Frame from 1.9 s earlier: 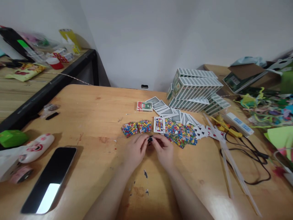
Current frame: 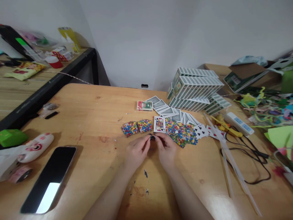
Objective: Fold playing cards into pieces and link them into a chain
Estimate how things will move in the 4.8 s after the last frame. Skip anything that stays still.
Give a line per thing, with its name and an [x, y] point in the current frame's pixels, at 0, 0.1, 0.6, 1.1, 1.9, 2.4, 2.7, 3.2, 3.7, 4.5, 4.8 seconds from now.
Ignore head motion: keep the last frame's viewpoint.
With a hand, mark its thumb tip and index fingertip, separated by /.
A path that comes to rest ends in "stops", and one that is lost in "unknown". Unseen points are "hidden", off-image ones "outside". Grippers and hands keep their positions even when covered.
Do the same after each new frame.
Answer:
folded clubs playing card with multicolored back: [152, 139] [152, 139] [156, 136] [148, 138] [145, 146] [144, 144] [144, 145] [146, 147] [145, 146] [145, 149] [146, 149]
left hand: [148, 142]/[152, 137] [149, 143]/[153, 137] [148, 145]/[152, 136] [144, 135]/[143, 137] [142, 134]/[144, 131] [139, 139]/[142, 138] [139, 142]/[142, 139] [141, 142]/[145, 140] [141, 140]/[144, 139] [140, 142]/[142, 142] [141, 140]/[142, 143]
right hand: [157, 138]/[155, 136] [157, 137]/[156, 136] [163, 133]/[162, 133] [156, 136]/[156, 134] [148, 141]/[147, 140] [149, 140]/[148, 139] [150, 141]/[148, 140] [151, 143]/[150, 143] [150, 142]/[150, 142] [150, 144]/[150, 145] [152, 142]/[147, 142]

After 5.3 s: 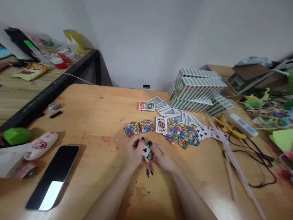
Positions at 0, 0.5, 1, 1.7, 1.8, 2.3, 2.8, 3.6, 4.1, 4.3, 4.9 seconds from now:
folded clubs playing card with multicolored back: [147, 151] [149, 148] [147, 149] [152, 149] [152, 149] [150, 149] [148, 141] [152, 138] [152, 139] [153, 138] [156, 139]
left hand: [143, 139]/[143, 144] [150, 136]/[151, 138] [149, 136]/[152, 140] [151, 140]/[152, 143] [151, 139]/[152, 143] [150, 139]/[152, 142] [142, 136]/[145, 134] [149, 139]/[150, 137] [151, 139]/[150, 138] [151, 139]/[151, 137] [152, 144]/[155, 137]
right hand: [149, 145]/[142, 156] [150, 143]/[147, 148] [149, 147]/[145, 152] [153, 148]/[151, 153] [153, 148]/[150, 153] [151, 149]/[149, 152] [154, 140]/[151, 138] [157, 139]/[153, 136] [157, 140]/[152, 136] [159, 139]/[154, 135] [164, 139]/[160, 137]

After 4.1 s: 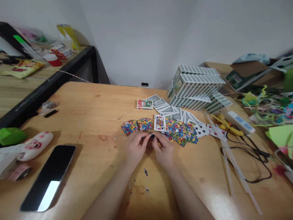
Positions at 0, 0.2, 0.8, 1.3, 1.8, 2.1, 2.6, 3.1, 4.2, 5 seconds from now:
left hand: [149, 137]/[149, 136] [149, 137]/[149, 135] [150, 142]/[154, 136] [149, 143]/[154, 133] [145, 135]/[147, 134] [148, 138]/[150, 137] [143, 134]/[146, 131] [144, 136]/[147, 134] [145, 134]/[147, 133] [149, 137]/[148, 127]
right hand: [155, 138]/[150, 134] [157, 137]/[152, 133] [162, 136]/[159, 135] [164, 134]/[162, 133] [157, 135]/[156, 129] [157, 138]/[156, 132] [154, 141]/[152, 134] [154, 140]/[151, 137] [155, 136]/[153, 133] [156, 134]/[157, 133]

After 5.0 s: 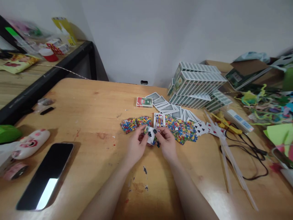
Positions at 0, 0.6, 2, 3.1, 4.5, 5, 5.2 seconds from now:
folded clubs playing card with multicolored back: [151, 136] [146, 143] [154, 138] [151, 133] [148, 139] [149, 139] [149, 132]
left hand: [148, 135]/[147, 125] [146, 132]/[146, 129] [149, 143]/[153, 133] [147, 135]/[148, 127] [144, 133]/[148, 128] [143, 134]/[147, 129] [138, 131]/[139, 126]
right hand: [156, 132]/[157, 131] [150, 139]/[149, 136] [160, 134]/[158, 133] [160, 132]/[157, 128] [150, 139]/[150, 138] [151, 137]/[151, 135] [157, 132]/[157, 130]

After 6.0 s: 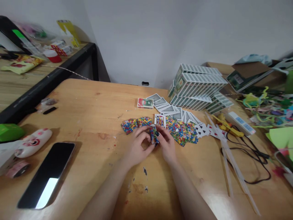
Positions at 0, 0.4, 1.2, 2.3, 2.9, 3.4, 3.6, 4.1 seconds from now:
folded clubs playing card with multicolored back: [154, 134] [154, 134] [151, 139] [156, 142] [155, 135] [154, 134] [154, 135] [151, 134]
left hand: [152, 144]/[150, 143] [148, 143]/[149, 145] [148, 146]/[148, 149] [156, 150]/[155, 149] [147, 133]/[147, 134] [150, 142]/[151, 132] [149, 141]/[154, 134] [149, 140]/[149, 129]
right hand: [157, 134]/[157, 127] [159, 133]/[157, 128] [153, 137]/[148, 133] [156, 139]/[155, 137] [151, 140]/[157, 127] [151, 141]/[155, 127] [150, 143]/[154, 127] [152, 139]/[158, 124]

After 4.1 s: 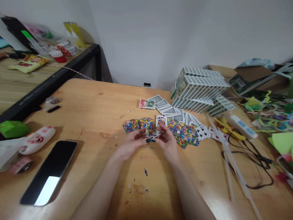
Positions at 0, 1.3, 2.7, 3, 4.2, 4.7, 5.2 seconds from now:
folded clubs playing card with multicolored back: [152, 134] [152, 136] [149, 133] [150, 133] [148, 140] [150, 145] [152, 142]
left hand: [151, 141]/[151, 130] [146, 140]/[150, 127] [143, 132]/[145, 130] [144, 133]/[146, 132] [144, 132]/[147, 136] [151, 136]/[147, 144] [147, 135]/[148, 145]
right hand: [153, 140]/[159, 125] [156, 135]/[155, 131] [156, 137]/[155, 134] [156, 138]/[155, 135] [153, 138]/[151, 135] [156, 139]/[152, 141] [160, 139]/[156, 138]

